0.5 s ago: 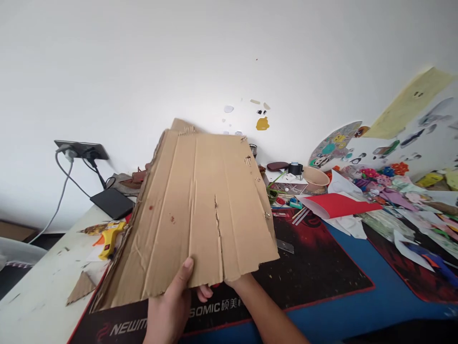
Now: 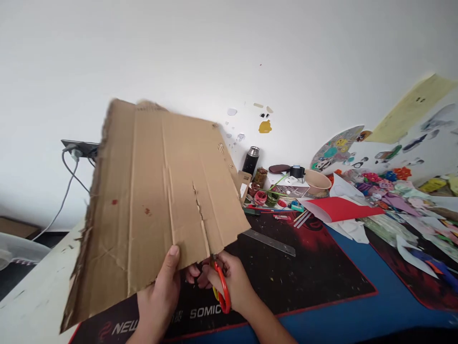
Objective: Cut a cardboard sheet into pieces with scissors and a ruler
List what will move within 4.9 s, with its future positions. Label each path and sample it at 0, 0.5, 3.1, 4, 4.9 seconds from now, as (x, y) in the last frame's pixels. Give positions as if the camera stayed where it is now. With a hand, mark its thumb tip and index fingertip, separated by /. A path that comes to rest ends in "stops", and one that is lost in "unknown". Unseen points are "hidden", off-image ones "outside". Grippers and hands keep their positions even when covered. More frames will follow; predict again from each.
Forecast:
large brown cardboard sheet: (157, 199) (162, 194) (197, 210) (199, 220) (186, 223)
scissors with red and yellow handles: (219, 279) (238, 261) (247, 272) (252, 277) (255, 264)
right hand: (201, 264)/(204, 267) (242, 231)/(233, 247) (245, 240)/(237, 235) (245, 249)/(240, 253) (245, 241)/(241, 238)

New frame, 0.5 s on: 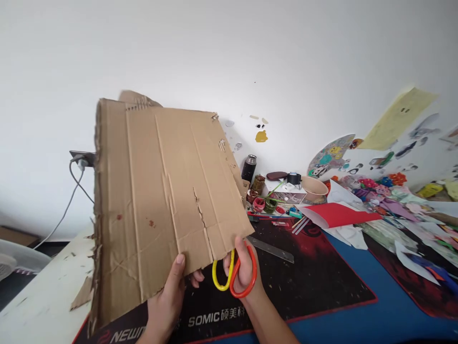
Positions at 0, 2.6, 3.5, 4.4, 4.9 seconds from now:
large brown cardboard sheet: (163, 201) (196, 215) (198, 226) (185, 229) (201, 233)
scissors with red and yellow handles: (235, 266) (244, 277) (249, 283) (253, 270) (250, 276)
right hand: (238, 235)/(230, 253) (241, 244)/(234, 240) (242, 254)/(238, 259) (242, 246)/(239, 244) (240, 251)/(243, 252)

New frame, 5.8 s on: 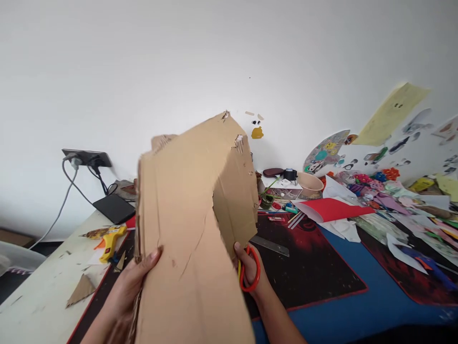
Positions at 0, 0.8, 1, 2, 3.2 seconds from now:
large brown cardboard sheet: (192, 227) (169, 201) (145, 197) (183, 221) (177, 223)
scissors with red and yellow handles: (246, 266) (264, 280) (262, 284) (230, 253) (227, 257)
left hand: (165, 249)/(165, 238) (142, 230)/(143, 224) (139, 229)/(137, 225) (165, 253)/(160, 245) (159, 257)/(159, 256)
right hand: (235, 243)/(234, 254) (271, 276)/(243, 263) (278, 289)/(237, 273) (213, 245)/(225, 260) (212, 249)/(226, 265)

